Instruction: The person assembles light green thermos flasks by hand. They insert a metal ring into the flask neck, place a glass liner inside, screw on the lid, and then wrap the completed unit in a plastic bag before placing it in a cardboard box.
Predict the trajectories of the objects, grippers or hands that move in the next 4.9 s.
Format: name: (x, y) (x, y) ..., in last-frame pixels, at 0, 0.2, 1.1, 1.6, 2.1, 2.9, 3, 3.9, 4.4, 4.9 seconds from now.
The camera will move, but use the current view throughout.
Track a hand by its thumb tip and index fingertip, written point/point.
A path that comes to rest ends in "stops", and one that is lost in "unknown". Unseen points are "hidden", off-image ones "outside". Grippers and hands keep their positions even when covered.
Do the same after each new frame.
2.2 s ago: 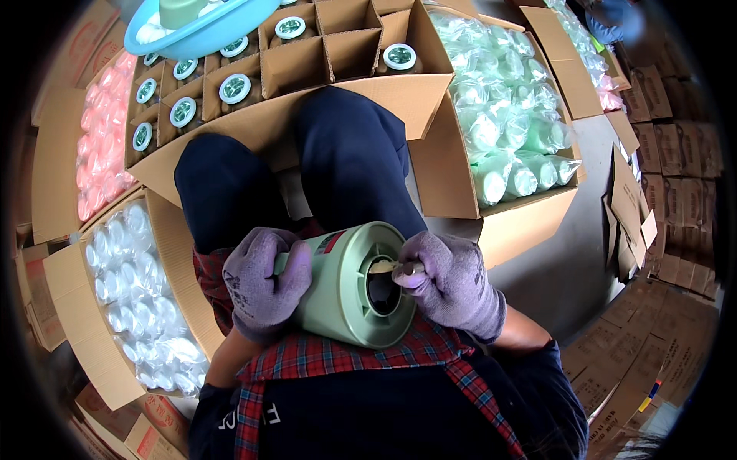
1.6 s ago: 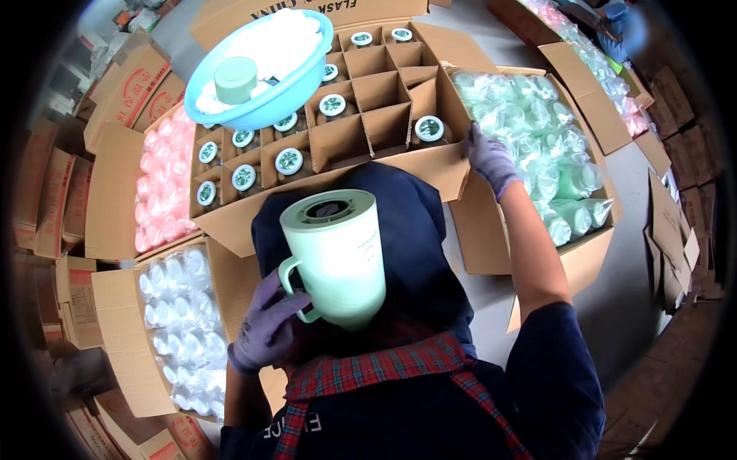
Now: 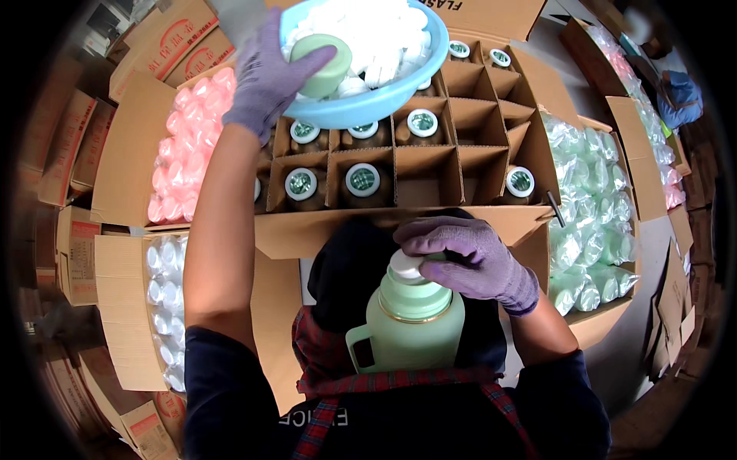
light green thermos flask: (415, 331) (415, 323) (416, 329) (416, 329) (416, 329) (427, 376) (426, 371) (423, 334) (419, 331) (414, 343)
light green cup lid: (320, 63) (315, 61) (326, 72) (329, 73) (325, 50) (447, 340) (433, 322) (412, 270) (419, 258) (416, 274)
clear plastic bag: hidden hidden hidden hidden hidden hidden hidden (621, 272) (597, 244) (545, 175)
left hand: (332, 67)/(293, 31) (320, 44)/(293, 24) (325, 81)/(289, 37) (329, 81)/(304, 57) (314, 40)/(285, 35) (405, 389)/(388, 363) (412, 388)/(393, 363) (417, 340)/(419, 313) (416, 274)/(422, 226) (428, 119)/(415, 78)
right hand: (426, 270)/(415, 253) (436, 284)/(423, 252) (428, 205)/(438, 146) (431, 183)/(444, 119) (418, 171)/(431, 95) (468, 375)/(434, 319) (453, 365)/(442, 293) (418, 259)/(415, 227) (607, 247)/(607, 248) (579, 73)/(558, 51)

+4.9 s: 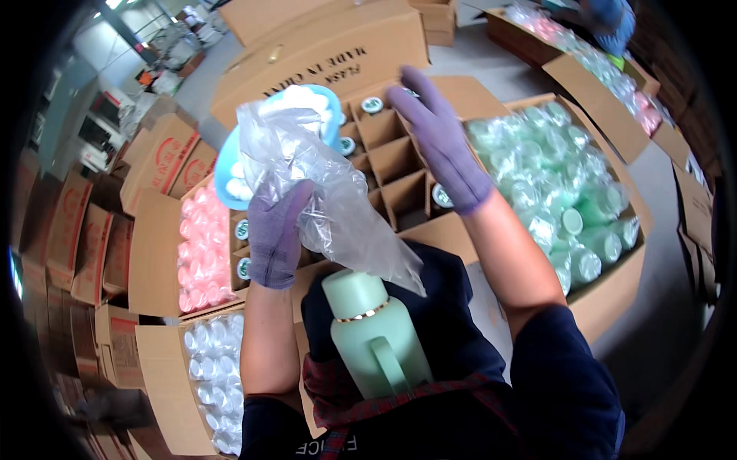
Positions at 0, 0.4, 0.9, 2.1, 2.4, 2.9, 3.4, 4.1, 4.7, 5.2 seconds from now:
light green thermos flask: (380, 347) (380, 347) (380, 347) (380, 347) (380, 347) (375, 357) (570, 251) (580, 209) (580, 208) (582, 202)
light green cup lid: (355, 293) (355, 293) (355, 293) (355, 293) (355, 293) (346, 282) (587, 311) hidden hidden hidden
clear plastic bag: (322, 195) (339, 194) (339, 219) (331, 284) (353, 322) (353, 354) (573, 244) (579, 191) (585, 186) (584, 185)
left hand: (308, 187)/(296, 163) (274, 222)/(229, 197) (281, 249)/(259, 230) (322, 310)/(323, 299) (330, 362)/(324, 351) (360, 403)/(362, 387) (381, 362)/(386, 344) (322, 303)/(323, 285) (310, 305)/(314, 288) (316, 304)/(321, 290)
right hand: (387, 90)/(392, 75) (408, 184)/(404, 180) (416, 198)/(404, 185) (422, 260)/(400, 253) (426, 352)/(422, 346) (376, 358)/(358, 357) (605, 242)/(610, 221) (568, 209)/(568, 209) (569, 197)/(575, 188) (568, 206)/(567, 201)

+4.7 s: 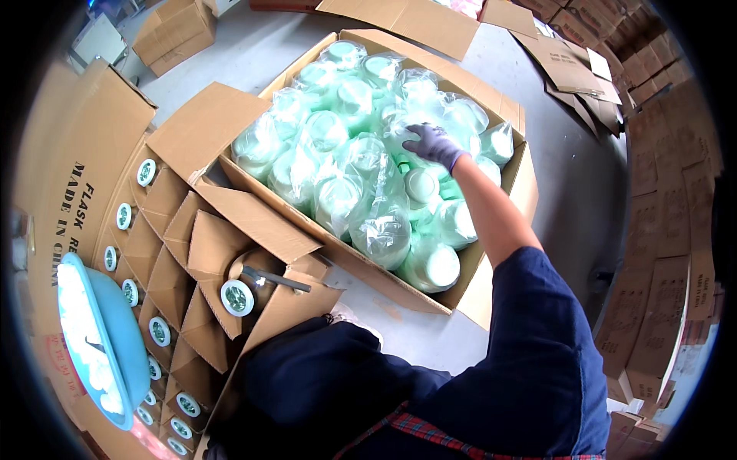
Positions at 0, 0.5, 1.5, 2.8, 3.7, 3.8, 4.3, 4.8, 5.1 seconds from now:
light green thermos flask: (424, 147) (424, 134) (364, 425) outside outside outside (473, 237) (448, 149) (448, 157)
light green cup lid: hidden hidden (373, 357) outside outside outside (524, 289) (479, 185) (458, 149)
clear plastic bag: (418, 124) (417, 120) (380, 340) outside outside outside (472, 236) (449, 133) (445, 146)
left hand: (234, 459)/(222, 446) (236, 458)/(227, 449) outside outside outside outside (386, 436)/(397, 425) (363, 410)/(364, 398) (362, 412)/(358, 399)
right hand: (404, 149)/(406, 131) (408, 153)/(404, 146) (431, 359)/(388, 367) (332, 452)/(316, 444) outside outside (514, 211)/(514, 187) (431, 139)/(431, 139) (411, 161)/(413, 159)

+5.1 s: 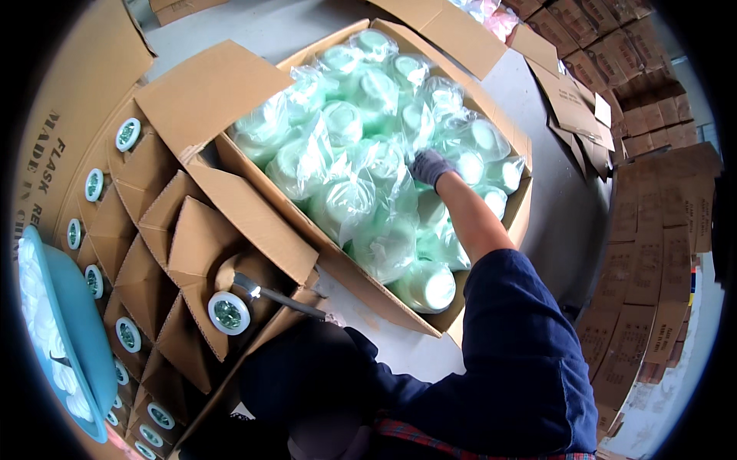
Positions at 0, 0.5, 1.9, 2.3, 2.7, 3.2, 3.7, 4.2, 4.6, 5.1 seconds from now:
light green flask shell: (427, 228) (418, 219) outside outside outside outside outside outside outside outside
light green cup lid: (431, 207) (419, 206) hidden (356, 341) stops
green base cap with black plug: hidden hidden outside (241, 452) (223, 459) (153, 427) (145, 439) (136, 445) (60, 378) (63, 384)
small thin knife: (61, 361) (61, 361) (61, 361) (61, 361) (61, 361) (61, 361) (61, 361) (61, 361) (62, 323) hidden
left hand: (366, 438)/(365, 427) (374, 442)/(369, 429) outside outside outside/(176, 448) outside/(137, 448) outside outside unknown
right hand: (414, 168)/(415, 167) (405, 179)/(404, 175) outside outside/(241, 447) outside/(177, 445) (173, 456)/(140, 411) outside/(129, 428) outside/(117, 458) (66, 335)/(62, 295) outside/(155, 436)

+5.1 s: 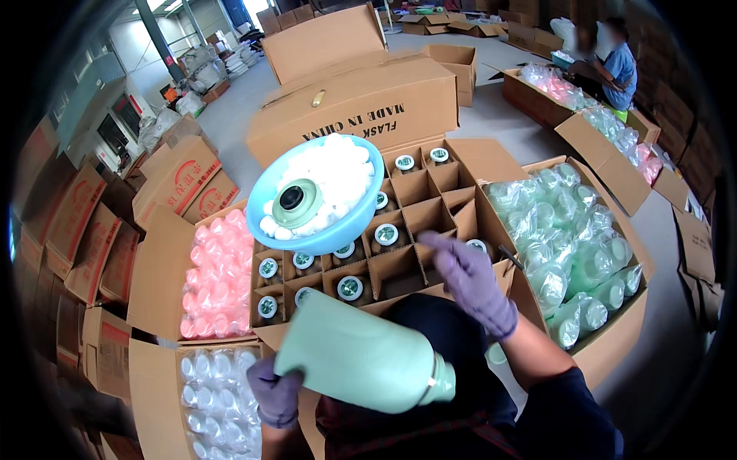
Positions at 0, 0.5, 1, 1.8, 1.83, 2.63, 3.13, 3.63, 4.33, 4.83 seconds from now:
light green flask shell: (363, 356) (333, 381) (310, 370) (331, 389) (332, 387) (337, 365) (347, 365) (349, 368) (362, 376) (366, 388)
small thin knife: hidden hidden hidden hidden hidden (359, 332) hidden hidden (380, 349) (388, 366)
left hand: (297, 367)/(301, 369) (246, 378)/(270, 359) (258, 375)/(284, 346) (352, 390)/(340, 333) (352, 390)/(341, 332) (349, 372)/(343, 323) (363, 366)/(351, 326) (364, 371)/(344, 326) (371, 390)/(346, 341) (391, 397)/(363, 361)
right hand: (436, 256)/(424, 240) (404, 395)/(407, 332) (428, 365)/(422, 342) (428, 382)/(417, 353) (435, 381)/(417, 355) (381, 336)/(372, 323) (390, 343)/(380, 326) (390, 347)/(383, 334) (402, 366)/(396, 354) (409, 381)/(403, 367)

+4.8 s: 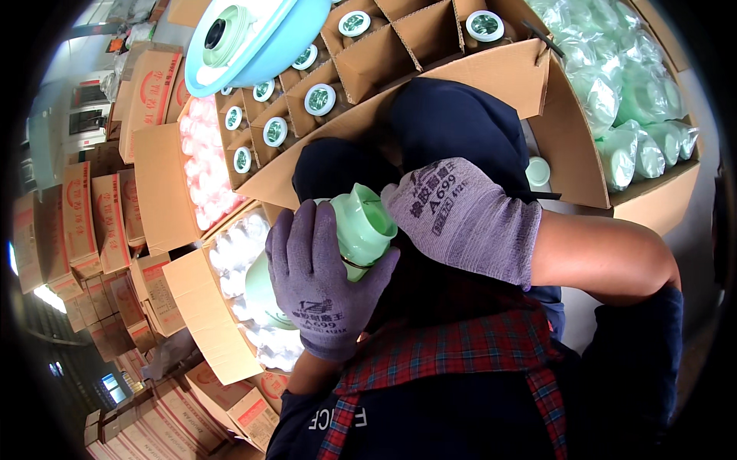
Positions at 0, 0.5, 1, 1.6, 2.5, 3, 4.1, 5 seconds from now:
light green flask shell: (319, 255) (325, 271) (326, 280) (315, 280) (298, 292) (320, 337) (286, 384) (376, 189)
small thin knife: (372, 202) (395, 219) (406, 254) (402, 180) (372, 236) (375, 258) outside outside
left hand: (387, 248)/(328, 204) (402, 255)/(350, 227) (398, 267)/(352, 245) (379, 283)/(324, 267) (269, 260)/(302, 225) (344, 295)/(366, 273) (272, 435)/(330, 395) (408, 291)/(419, 284)
right hand: (407, 222)/(398, 200) (423, 240)/(422, 231) (434, 266)/(434, 266) (406, 225)/(412, 227) (357, 294)/(325, 241) (364, 317)/(333, 275) outside (357, 110)/(359, 106)

